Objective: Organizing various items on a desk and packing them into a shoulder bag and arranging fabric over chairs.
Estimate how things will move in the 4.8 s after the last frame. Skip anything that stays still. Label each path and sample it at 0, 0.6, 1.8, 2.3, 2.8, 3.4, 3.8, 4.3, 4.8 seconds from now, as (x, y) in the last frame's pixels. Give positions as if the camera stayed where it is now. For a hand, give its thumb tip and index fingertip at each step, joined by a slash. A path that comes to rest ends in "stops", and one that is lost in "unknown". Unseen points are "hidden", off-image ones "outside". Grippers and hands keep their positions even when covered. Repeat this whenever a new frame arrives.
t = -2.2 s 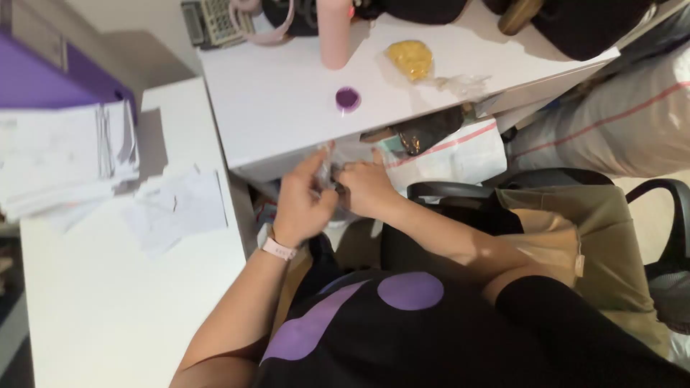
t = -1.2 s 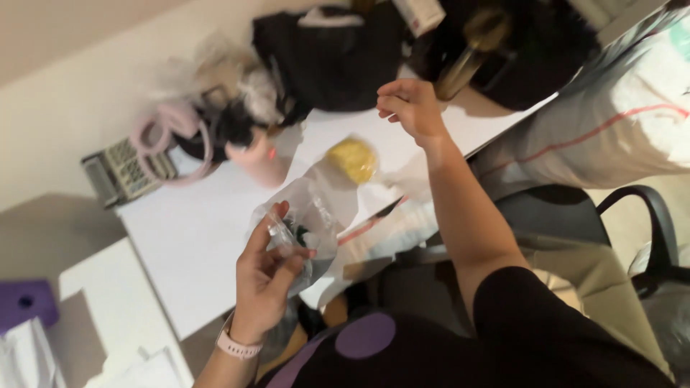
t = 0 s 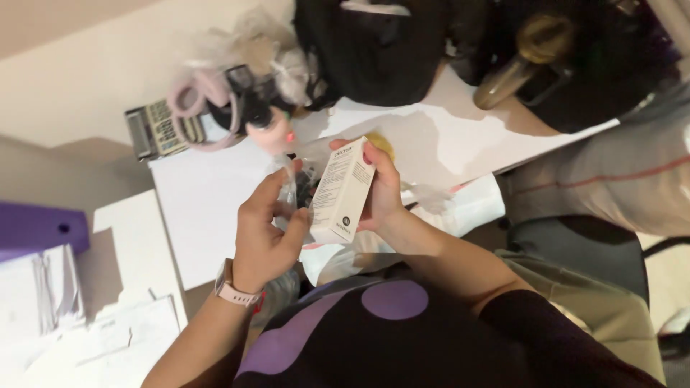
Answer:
clear plastic bag with dark contents: (305, 189) (197, 228) (188, 303) (149, 279) (179, 249) (158, 323) outside outside outside
white and pink carton: (343, 191) (196, 235) (154, 317) (86, 285) (126, 251) (101, 342) outside outside outside
clear plastic bag with brown paper: (246, 48) (246, 48) (246, 48) (223, 59) (214, 63) (184, 233) (115, 324) outside outside
left hand: (302, 212)/(294, 164) (185, 276)/(163, 241) (91, 319)/(90, 288) (77, 311)/(56, 281) (97, 295)/(60, 275) outside/(37, 384) outside outside outside
right hand: (372, 143)/(334, 146) (219, 233)/(236, 195) (152, 332)/(129, 311) (174, 114)/(157, 84) (159, 72)/(122, 35) (104, 280)/(58, 265) outside outside outside

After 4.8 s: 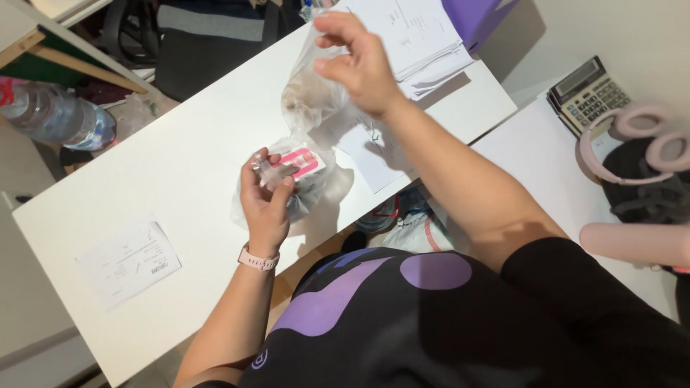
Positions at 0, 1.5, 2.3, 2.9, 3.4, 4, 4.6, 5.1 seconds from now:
clear plastic bag with dark contents: (291, 183) (258, 197) stops
white and pink carton: (299, 164) (313, 166) stops
clear plastic bag with brown paper: (313, 92) (334, 102) stops
pink headphones: (636, 142) (636, 142) (677, 142) (332, 198) outside outside outside outside
black zippered headphone case: (647, 185) (687, 176) outside (430, 165) outside outside outside outside
gray plush octopus toy: (658, 203) (658, 203) (683, 170) (445, 147) (177, 253) (165, 256) (168, 224) (197, 254)
left hand: (289, 180)/(267, 151) (597, 179)/(614, 162) (631, 192)/(633, 184) (367, 256)/(359, 252) outside outside (66, 379)/(63, 378) (73, 387)/(66, 379)
right hand: (319, 64)/(316, 27) (662, 188)/(623, 190) (661, 181)/(646, 173) (462, 166)/(445, 153) (203, 248)/(199, 240) (173, 251)/(185, 233) (181, 213)/(164, 208) (84, 361)/(26, 356)

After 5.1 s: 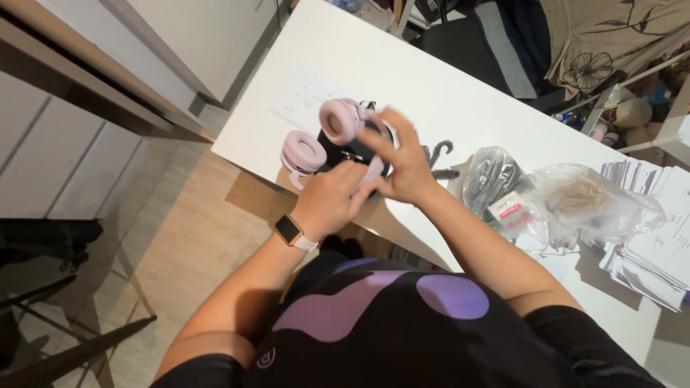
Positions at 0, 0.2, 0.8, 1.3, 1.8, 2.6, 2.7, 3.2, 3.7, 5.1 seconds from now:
pink headphones: (332, 145) (333, 159) (323, 189) (346, 157) (377, 157) (477, 176) (483, 187) (483, 184) (401, 146) (401, 146)
black zippered headphone case: (350, 151) (350, 151) (350, 151) (350, 151) (350, 151) (350, 151) (350, 151) (401, 169) (395, 166) (344, 121)
left hand: (371, 187)/(366, 175) (364, 190)/(363, 176) (313, 161)/(314, 179) (302, 120)/(326, 123) (346, 126)/(354, 112) (383, 188)/(339, 141) (395, 208)/(355, 153) (372, 187)/(333, 175) (364, 195)/(328, 175) (372, 153)/(350, 91)
right hand: (362, 172)/(363, 134) (366, 172)/(379, 170) (369, 155)/(353, 153) (406, 118)/(394, 119) (446, 118)/(425, 131) (500, 146)/(484, 161) (494, 149)/(479, 165) (462, 149)/(468, 139) (397, 124)/(400, 131) (373, 123)/(377, 121)

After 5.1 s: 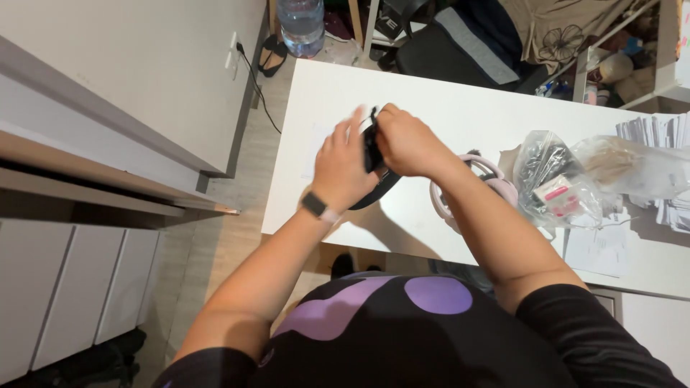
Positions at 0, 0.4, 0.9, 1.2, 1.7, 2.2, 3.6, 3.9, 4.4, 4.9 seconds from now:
black zippered headphone case: (372, 162) (362, 116) (386, 107) (390, 88) (363, 89) (430, 90) (404, 119) (390, 146) (365, 158) (348, 175)
left hand: (386, 167)/(354, 112) (383, 121)/(389, 65) (398, 124)/(413, 72) (375, 118)/(380, 52) (377, 102)/(381, 51) (398, 133)/(404, 50) (418, 136)/(435, 97) (393, 163)/(407, 125) (382, 158)/(390, 144) (358, 206)/(372, 166)
right hand: (382, 137)/(385, 135) (402, 106)/(409, 105) (434, 103)/(426, 105) (446, 69)/(445, 73) (389, 79)/(396, 69) (473, 89)/(467, 92) (432, 103)/(415, 98) (409, 127)/(403, 129) (385, 150)/(390, 138) (381, 194)/(383, 178)

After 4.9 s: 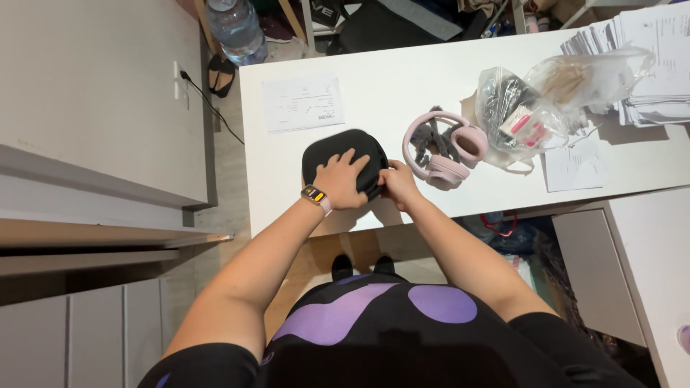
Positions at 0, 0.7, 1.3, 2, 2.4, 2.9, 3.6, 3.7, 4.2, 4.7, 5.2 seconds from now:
pink headphones: (444, 148) (444, 148) (444, 148) (444, 148) (444, 148) (444, 148) (543, 128) (536, 109) (400, 132) (299, 204) (285, 212)
patterned fabric scrunchie: hidden (351, 190) (372, 184) (373, 168) (446, 166) (589, 192) (570, 180) stops
left hand: (362, 195)/(365, 153) (283, 172)/(284, 155) (368, 200)/(371, 185) (360, 175)/(357, 171) (437, 199)/(443, 181) (439, 189)/(447, 178) (462, 176)/(458, 170) (457, 158)/(452, 151) (339, 148)/(352, 150) (294, 197)/(303, 208) (285, 207)/(278, 204)
right hand: (381, 178)/(379, 163) (402, 110)/(386, 101) (381, 94)/(367, 88) (370, 184)/(367, 169) (438, 159)/(432, 161) (589, 181)/(591, 182) (529, 152)/(557, 141) (509, 151)/(525, 140) (446, 119)/(423, 106) (339, 188)/(332, 177) (325, 210)/(326, 211)

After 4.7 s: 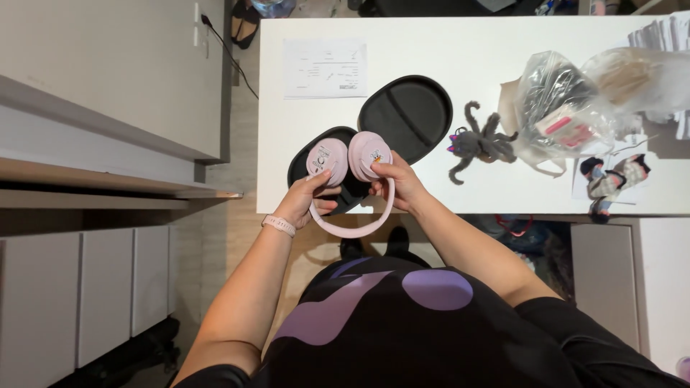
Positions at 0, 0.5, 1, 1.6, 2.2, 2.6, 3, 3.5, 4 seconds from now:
pink headphones: (350, 178) (331, 185) (360, 161) (390, 159) (394, 174) (362, 175) (369, 174) (389, 177) (431, 188)
black zippered headphone case: (372, 140) (372, 140) (372, 140) (372, 140) (372, 140) (393, 99) (378, 101) stops
left hand: (328, 169)/(334, 182) (315, 178)/(307, 175) (355, 182)/(344, 176) (373, 186)/(375, 183) (368, 197)/(353, 190) (336, 179)/(322, 185) (363, 147)/(359, 142) (370, 154)/(365, 152) (404, 147)/(397, 154)
right hand: (376, 164)/(368, 152) (355, 185)/(354, 186) (364, 151)/(371, 123) (387, 147)/(387, 131) (403, 158)/(410, 152) (386, 169)/(388, 175) (393, 161)/(404, 165) (438, 185)/(421, 175) (475, 210)/(460, 213)

